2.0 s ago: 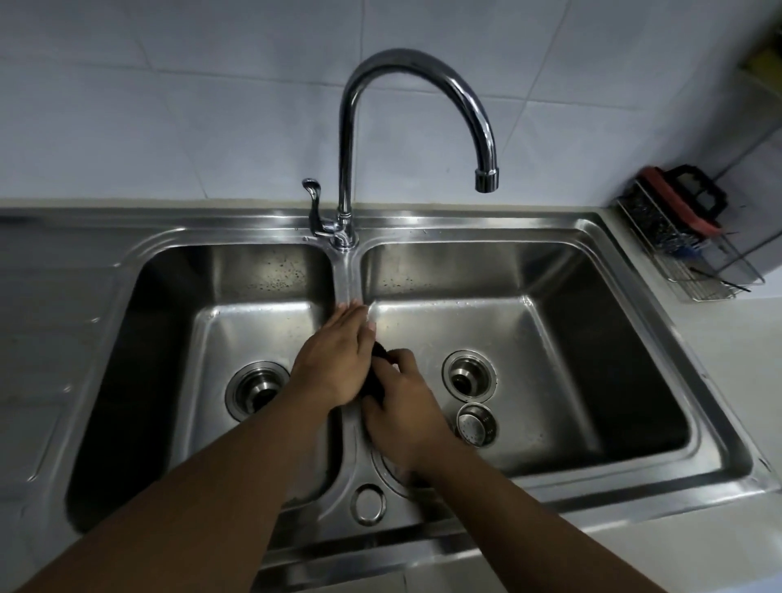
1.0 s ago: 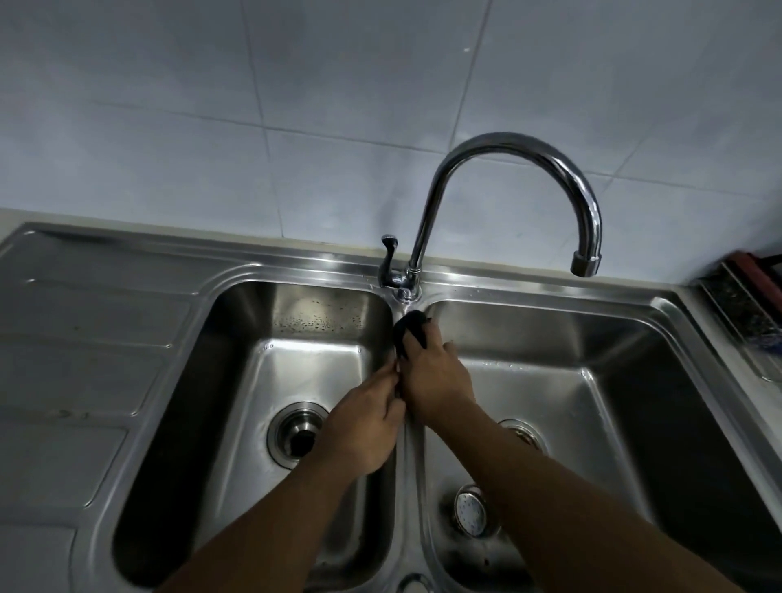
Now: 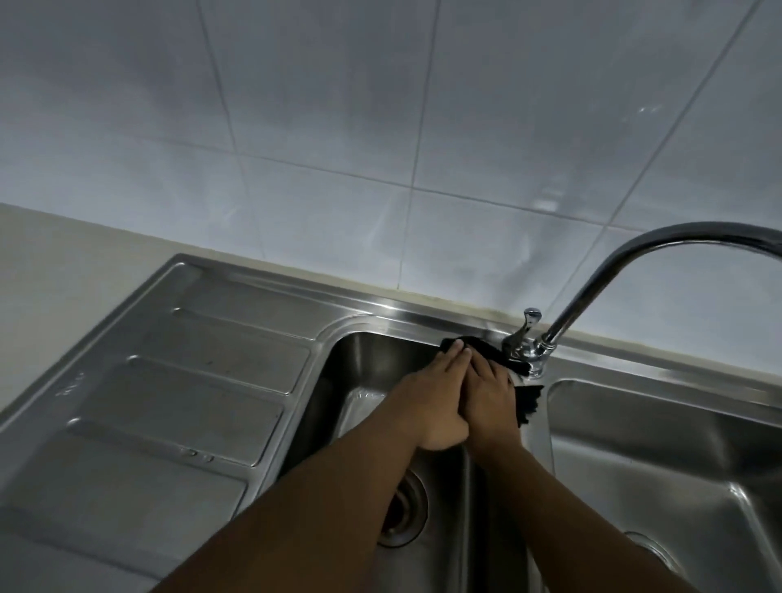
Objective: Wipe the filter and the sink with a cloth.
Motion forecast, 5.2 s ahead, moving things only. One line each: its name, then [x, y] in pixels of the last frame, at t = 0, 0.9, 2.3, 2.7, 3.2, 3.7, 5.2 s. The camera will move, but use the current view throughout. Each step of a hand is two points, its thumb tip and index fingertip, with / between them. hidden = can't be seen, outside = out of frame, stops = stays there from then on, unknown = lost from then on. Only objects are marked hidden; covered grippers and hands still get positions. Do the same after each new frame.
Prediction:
black cloth: [499, 370] [265, 400] outside outside outside outside outside
left hand: [457, 424]/[471, 345] [277, 397]/[294, 374] outside/[292, 589] outside outside outside [763, 520]/[718, 480]
right hand: [445, 391]/[457, 346] [282, 435]/[263, 418] outside outside outside [549, 584]/[522, 547] outside/[757, 501]

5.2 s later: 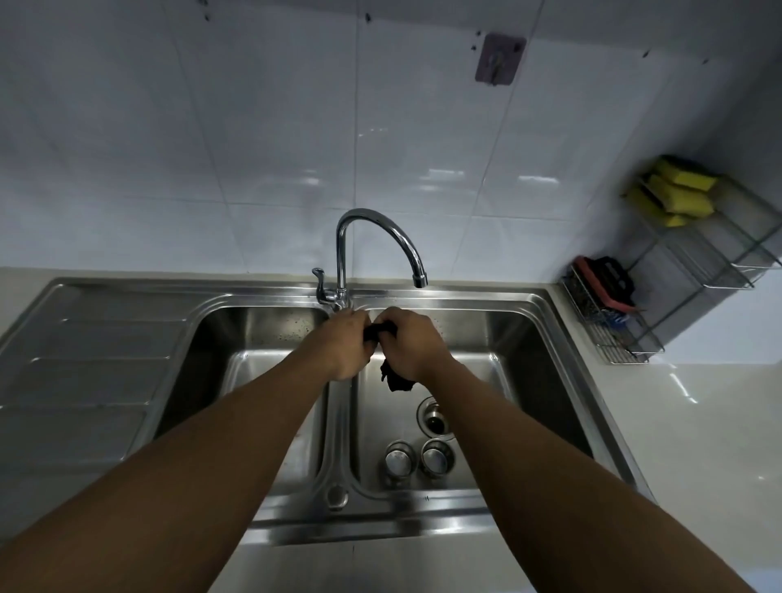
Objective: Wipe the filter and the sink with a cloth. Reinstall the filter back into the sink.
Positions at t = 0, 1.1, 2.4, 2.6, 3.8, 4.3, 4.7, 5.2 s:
black cloth: [389, 355] [432, 377] [683, 459] [682, 466] stops
round metal sink filter: [398, 461] [398, 461] [398, 461] [398, 461] [398, 461] [398, 461] [400, 461] [405, 445]
left hand: [374, 338]/[368, 329] [443, 348]/[441, 345] [678, 450]/[685, 437] [679, 460]/[685, 443] [507, 378]/[509, 363] [408, 435]/[403, 424] [397, 450]/[383, 444] [390, 437]/[384, 428]
right hand: [387, 333]/[373, 331] [453, 355]/[436, 354] [702, 457]/[711, 454] [704, 461]/[710, 456] [515, 383]/[512, 382] [425, 435]/[425, 440] [411, 435]/[413, 438] [413, 423]/[409, 426]

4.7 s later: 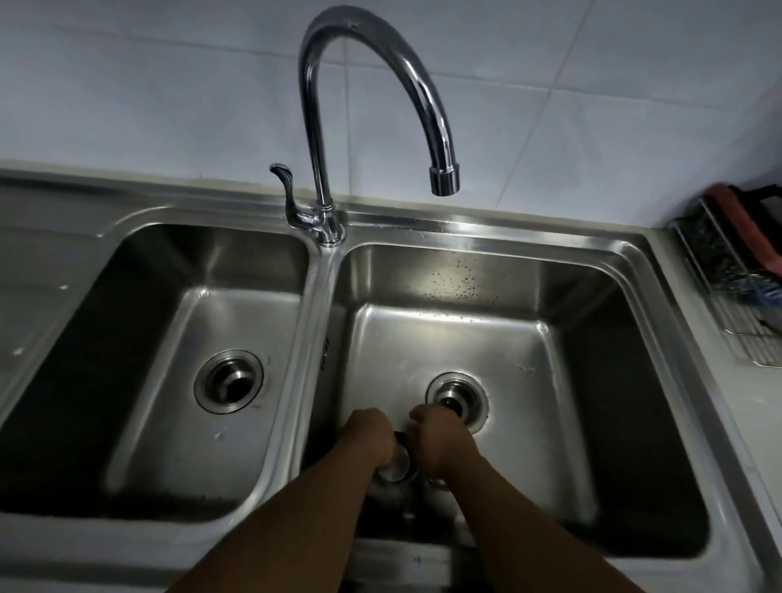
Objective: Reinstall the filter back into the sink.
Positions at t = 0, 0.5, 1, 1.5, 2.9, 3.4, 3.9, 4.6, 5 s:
round metal sink filter: [393, 459] [403, 441] [374, 361] [184, 325] [232, 385] stops
round metal sink filter: [443, 464] [443, 464] [443, 464] [443, 464] [443, 464] [443, 464] [443, 464] [443, 464] [455, 430]
left hand: [390, 446]/[373, 433] [381, 429]/[376, 413] [341, 357]/[336, 345] [143, 315]/[132, 309] [186, 368]/[203, 366] [195, 364]/[202, 363] [293, 286]/[290, 289] [438, 407]/[429, 407] unknown
right hand: [411, 429]/[415, 433] [416, 413]/[410, 415] [394, 334]/[388, 338] [205, 304]/[203, 313] [258, 371]/[255, 368] [215, 364]/[221, 367] [345, 335]/[345, 352] [477, 417]/[482, 414] unknown

